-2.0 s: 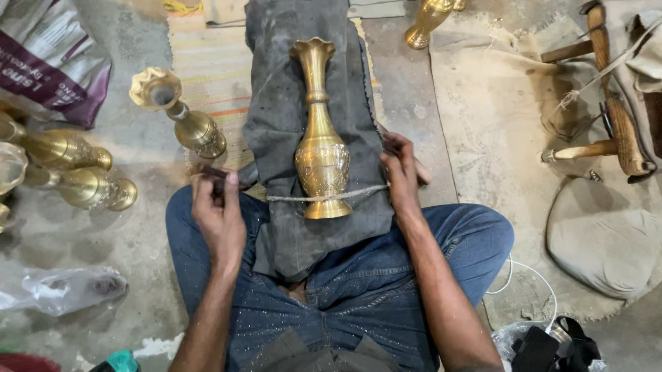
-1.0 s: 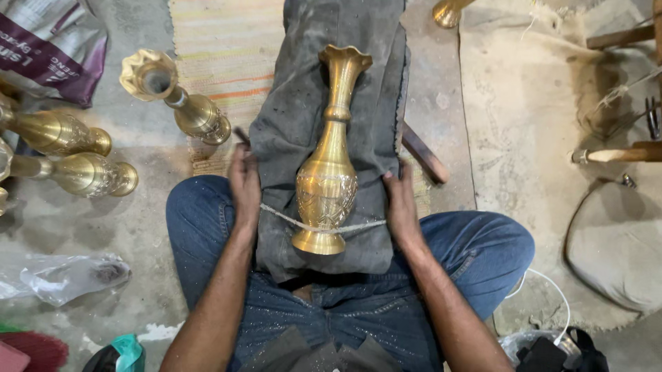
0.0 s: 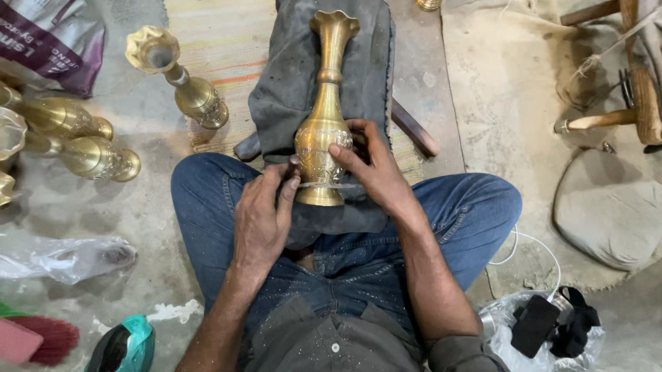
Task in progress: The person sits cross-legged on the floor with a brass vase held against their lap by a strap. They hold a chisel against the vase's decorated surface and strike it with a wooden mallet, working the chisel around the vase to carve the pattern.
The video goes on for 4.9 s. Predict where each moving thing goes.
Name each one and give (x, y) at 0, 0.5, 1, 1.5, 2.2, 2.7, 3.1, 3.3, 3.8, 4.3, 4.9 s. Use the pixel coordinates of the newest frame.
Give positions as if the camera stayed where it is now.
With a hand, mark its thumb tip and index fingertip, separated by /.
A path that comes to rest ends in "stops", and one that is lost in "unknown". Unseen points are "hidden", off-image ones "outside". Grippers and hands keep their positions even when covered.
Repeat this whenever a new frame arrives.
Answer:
engraved brass vase: (326, 122) (332, 129) (336, 129) (334, 132) (342, 133) (359, 139) (355, 141) (353, 138) (348, 144) (361, 134) (361, 134)
metal chisel: (293, 165) (295, 174) (284, 171) (271, 168) (302, 143) (335, 134) (314, 134) (302, 157) (299, 159) (365, 138) (386, 146)
wooden mallet: (414, 127) (414, 127) (414, 127) (414, 127) (414, 122) (415, 118) (449, 103) (383, 130) (361, 127) (428, 138) (433, 144)
left hand: (294, 179)/(288, 170) (299, 188)/(292, 177) (302, 184)/(296, 173) (281, 173)/(273, 147) (321, 160)/(314, 135) (349, 152)/(343, 126) (328, 140)/(319, 116) (314, 159)/(302, 139) (305, 156)/(296, 142) (365, 163)/(370, 132) (379, 167)/(390, 139)
right hand: (334, 146)/(343, 126) (313, 171)/(354, 123) (345, 167)/(355, 131) (315, 191)/(357, 126) (406, 113)/(409, 88) (404, 124)/(424, 110) (409, 122)/(412, 131) (366, 172)/(382, 154) (343, 176)/(382, 159) (407, 172)/(428, 165) (425, 168)/(441, 143)

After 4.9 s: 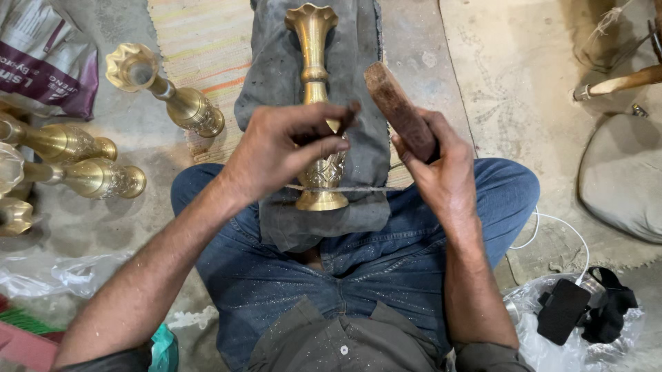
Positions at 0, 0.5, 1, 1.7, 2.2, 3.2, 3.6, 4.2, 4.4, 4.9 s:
wooden mallet: (401, 114) (407, 126) (406, 110) (404, 115) (402, 119) (442, 100) (401, 117) (413, 107) (400, 114) (405, 114)
left hand: (340, 144)/(349, 113) (342, 154)/(348, 120) (345, 154)/(351, 120) (344, 156)/(349, 127) (344, 154)/(348, 123) (341, 154)/(348, 120) stops
right hand: (396, 141)/(411, 112) (404, 147)/(417, 123) (422, 130)/(436, 105) (423, 132)/(441, 117) (422, 131)/(442, 120) (424, 120)/(443, 116) (429, 133)/(435, 120) (420, 123)/(438, 116) stops

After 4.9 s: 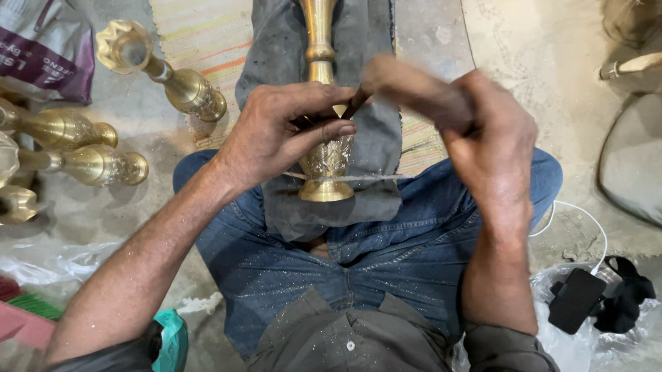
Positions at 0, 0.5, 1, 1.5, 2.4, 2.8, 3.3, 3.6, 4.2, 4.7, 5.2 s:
metal chisel: (353, 106) (354, 106) (355, 106) (353, 107) (352, 107) (350, 105) (353, 101) (353, 98) (352, 92) (346, 90) (204, 39)
wooden mallet: (419, 93) (468, 79) (495, 63) (418, 98) (419, 95) (414, 92) (440, 79) (464, 81) (487, 52) (410, 80) (437, 40)
left hand: (346, 134)/(354, 95) (345, 134)/(355, 95) (346, 134)/(357, 94) (347, 134)/(358, 96) (347, 130)/(361, 94) (346, 129)/(361, 90) (344, 126)/(359, 90) (344, 125)/(359, 86) (342, 122)/(359, 82) (341, 117)/(355, 79) (217, 32)/(199, 3)
right hand: (437, 106)/(458, 98) (449, 112)/(461, 97) (434, 105)/(460, 105) (444, 123)/(457, 100) (435, 109)/(457, 103) (437, 110)/(451, 101) (438, 107)/(455, 96) (432, 100)/(453, 100) (427, 91)/(454, 91) (427, 95)/(445, 85) (397, 68)/(409, 77)

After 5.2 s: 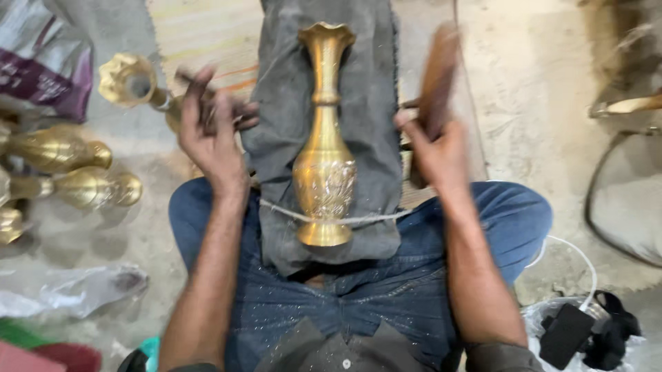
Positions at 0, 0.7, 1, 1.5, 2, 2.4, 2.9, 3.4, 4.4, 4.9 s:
engraved brass vase: (325, 145) (320, 133) (317, 131) (322, 137) (326, 134) (321, 130) stops
metal chisel: (207, 91) (221, 116) (216, 122) (282, 110) (362, 104) (374, 106) (373, 98) (380, 106) (381, 99) (376, 101)
wooden mallet: (437, 93) (398, 64) (411, 65) (353, 122) (381, 138) (395, 35) (412, 64) (468, 31) (452, 36) (402, 74)
left hand: (221, 86)/(204, 57) (234, 117)/(224, 101) (238, 121)/(221, 100) (301, 128)/(292, 97) (365, 133)/(362, 98) (373, 136)/(375, 100) (373, 133)/(374, 102) (378, 137)/(382, 99) (378, 129)/(385, 94) (375, 124)/(380, 91)
right hand: (397, 117)/(409, 124) (357, 80)/(372, 69) (390, 96)/(424, 82) (324, 179)/(358, 131) (358, 178)/(380, 131) (419, 78)/(426, 33) (424, 85)/(432, 48) (427, 72)/(444, 61) (417, 79)/(436, 63) (415, 79)/(437, 70)

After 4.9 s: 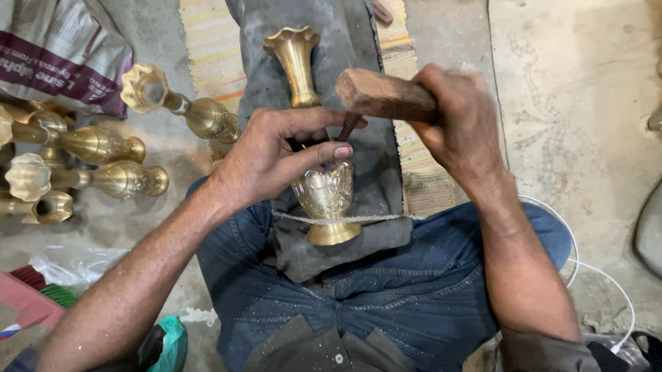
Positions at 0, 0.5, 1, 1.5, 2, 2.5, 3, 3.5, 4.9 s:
metal chisel: (348, 128) (347, 123) (341, 121) (318, 112) stops
wooden mallet: (389, 96) (395, 88) (408, 64) (351, 26) (430, 18) (395, 20) (353, 59) (357, 50) (352, 67)
left hand: (343, 153)/(354, 117) (341, 150)/(355, 119) (336, 146)/(350, 113) (322, 137)/(325, 108) (323, 140)/(325, 107) (324, 136)/(327, 107) (324, 133)/(329, 103) (321, 129)/(321, 99) (321, 128)/(328, 96)
right hand: (403, 101)/(426, 93) (406, 95)/(424, 87) (407, 94)/(427, 74) (367, 53)/(373, 17) (379, 62)/(396, 51) (370, 75)/(384, 56) (373, 75)/(386, 67) (367, 71)/(396, 61) (371, 73)/(390, 62)

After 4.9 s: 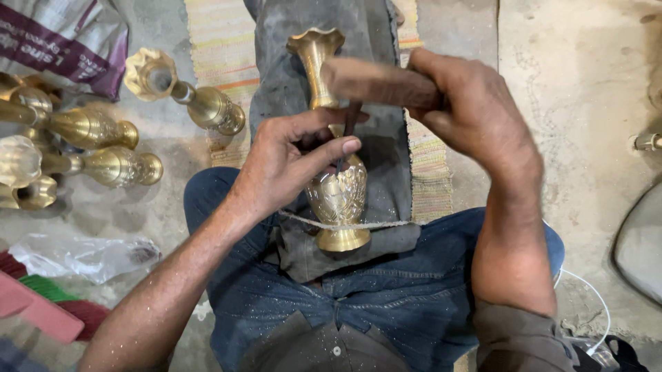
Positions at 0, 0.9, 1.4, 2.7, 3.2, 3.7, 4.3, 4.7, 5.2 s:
engraved brass vase: (331, 150) (331, 150) (331, 150) (322, 156) (311, 156) (316, 151) stops
metal chisel: (350, 124) (348, 121) (348, 119) (261, 126) (256, 115) (308, 114) (320, 114) (323, 114) (326, 118)
wooden mallet: (383, 84) (379, 71) (420, 45) (348, 166) (340, 168) (364, 25) (351, 53) (375, 23) (374, 33)
left hand: (352, 147)/(360, 114) (350, 145)/(360, 111) (349, 146)/(360, 113) (261, 130)/(262, 102) (260, 119)/(261, 94) (318, 139)/(309, 108) (333, 140)/(325, 110) (332, 140)/(324, 113) (334, 142)/(326, 117)
right hand: (401, 91)/(422, 82) (399, 94)/(412, 72) (399, 90)/(420, 75) (330, 210)/(357, 167) (324, 211)/(344, 170) (381, 91)/(402, 39) (381, 78)/(389, 49) (375, 77)/(402, 57) (389, 88)/(408, 62)

